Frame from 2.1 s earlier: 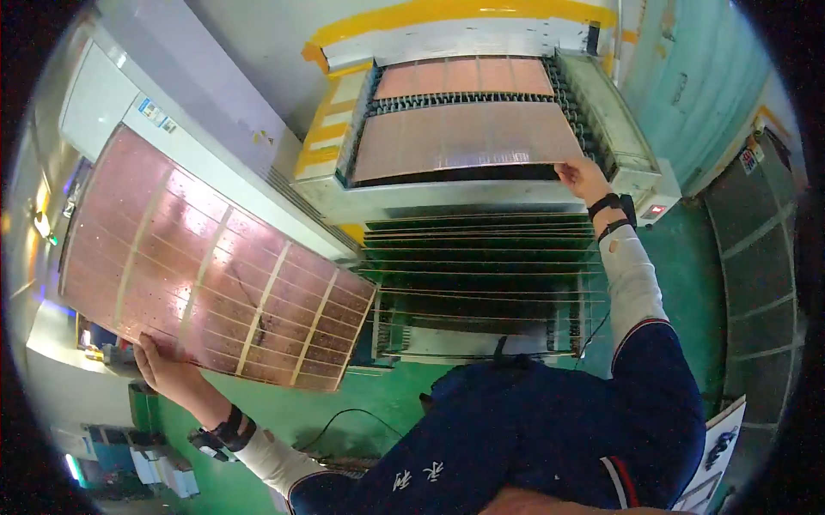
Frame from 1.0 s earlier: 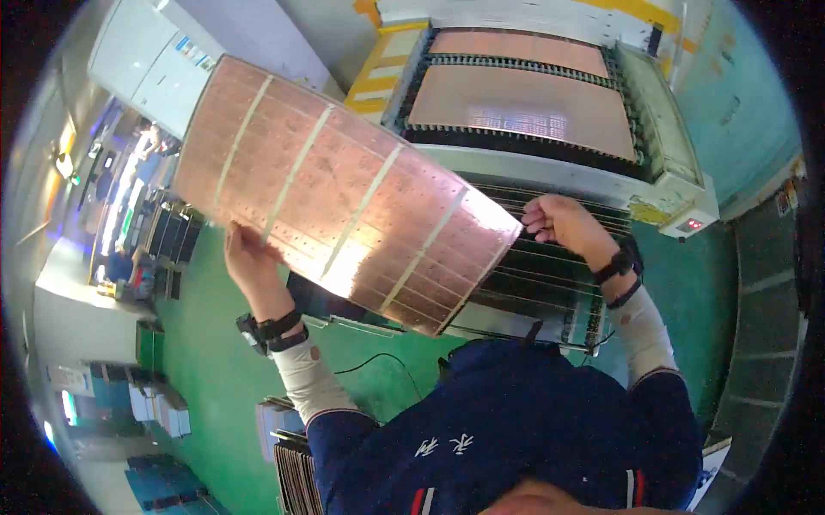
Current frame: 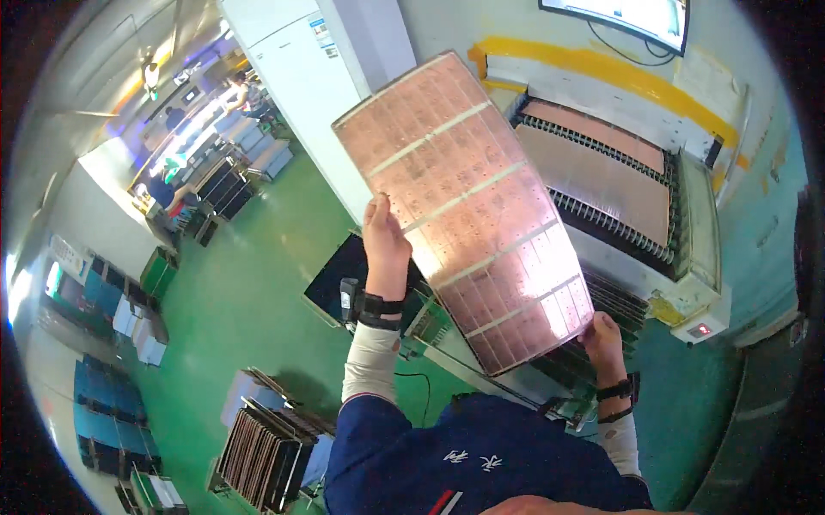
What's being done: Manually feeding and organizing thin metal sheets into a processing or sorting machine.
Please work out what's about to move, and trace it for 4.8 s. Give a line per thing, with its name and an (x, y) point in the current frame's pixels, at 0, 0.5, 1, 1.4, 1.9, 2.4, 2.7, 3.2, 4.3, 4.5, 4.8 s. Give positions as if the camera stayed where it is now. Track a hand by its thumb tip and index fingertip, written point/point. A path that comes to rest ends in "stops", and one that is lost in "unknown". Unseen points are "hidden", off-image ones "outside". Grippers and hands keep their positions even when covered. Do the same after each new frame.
copper sheet with pale stripes: (470, 212) (523, 243) (545, 254) (539, 271) (544, 277) (532, 279) (529, 277) (559, 298) (589, 227) stops
left hand: (382, 196)/(386, 198) (429, 211)/(439, 203) (437, 225)/(447, 209) (422, 214)/(394, 159) (432, 237)/(403, 173) (404, 239)/(376, 183) (390, 243)/(370, 192) (433, 273)/(441, 260) (513, 225)/(514, 220) stops
right hand: (597, 313)/(590, 319) (644, 324)/(626, 312) (621, 362)/(622, 339) (624, 371)/(615, 359) (622, 373)/(616, 368) (621, 365)/(618, 370) (622, 365)/(617, 365) (658, 354)/(651, 344) (651, 418)/(645, 418) (641, 421)/(636, 420) (633, 413)/(627, 413)

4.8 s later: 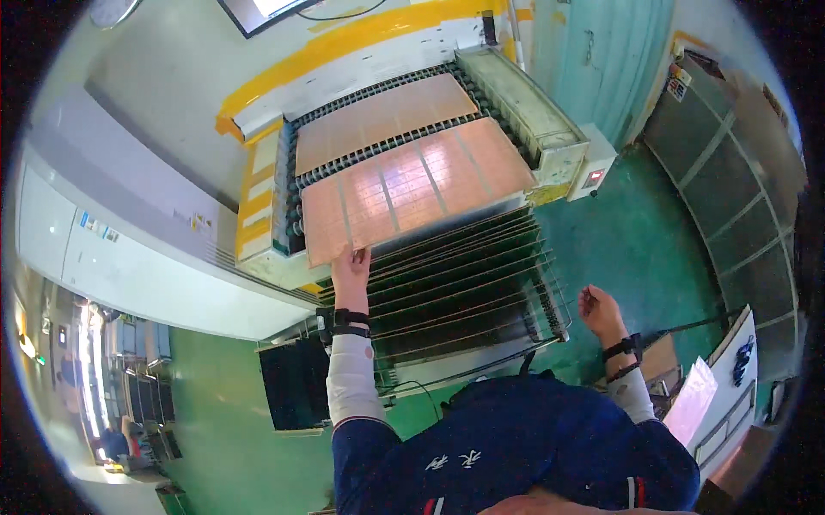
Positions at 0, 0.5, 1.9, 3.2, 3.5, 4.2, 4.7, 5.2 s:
copper sheet with pale stripes: (412, 185) (413, 179) (409, 173) (405, 167) (422, 151) (426, 136) (422, 115) (411, 131)
left hand: (348, 246)/(345, 240) (346, 240)/(345, 234) (337, 236)/(340, 234) (330, 219)/(336, 220) (319, 237)/(322, 236) (299, 286)/(308, 280) (308, 294)/(316, 282) (302, 287)/(313, 275)
right hand: (593, 286)/(589, 291) (591, 288)/(586, 293) (579, 288)/(574, 293) (540, 199)/(537, 203) (517, 134)/(505, 129) (513, 73)/(508, 47) (504, 46)/(496, 24) (510, 52)/(499, 26)

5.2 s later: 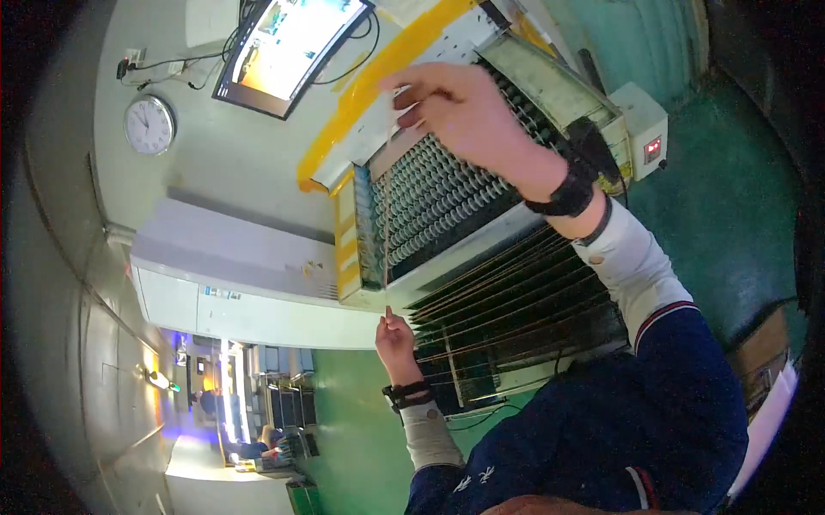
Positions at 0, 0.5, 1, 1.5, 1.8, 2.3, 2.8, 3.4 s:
copper sheet with pale stripes: (388, 206) (442, 185) (453, 175) (452, 168) (451, 155) (445, 153) (434, 170) (434, 170)
left hand: (381, 318)/(388, 307) (386, 272)/(389, 270) (409, 246)/(412, 251) (442, 217)/(431, 222) (442, 206)/(431, 212) (441, 202)/(427, 203) (405, 324)/(411, 332) (497, 409)/(501, 408)
right hand: (414, 109)/(395, 84) (530, 135)/(522, 118) (532, 186)/(530, 181) (622, 227)/(620, 231) (655, 250)/(652, 253) (631, 249)/(628, 252) (568, 284)/(566, 290) (535, 361)/(529, 360)

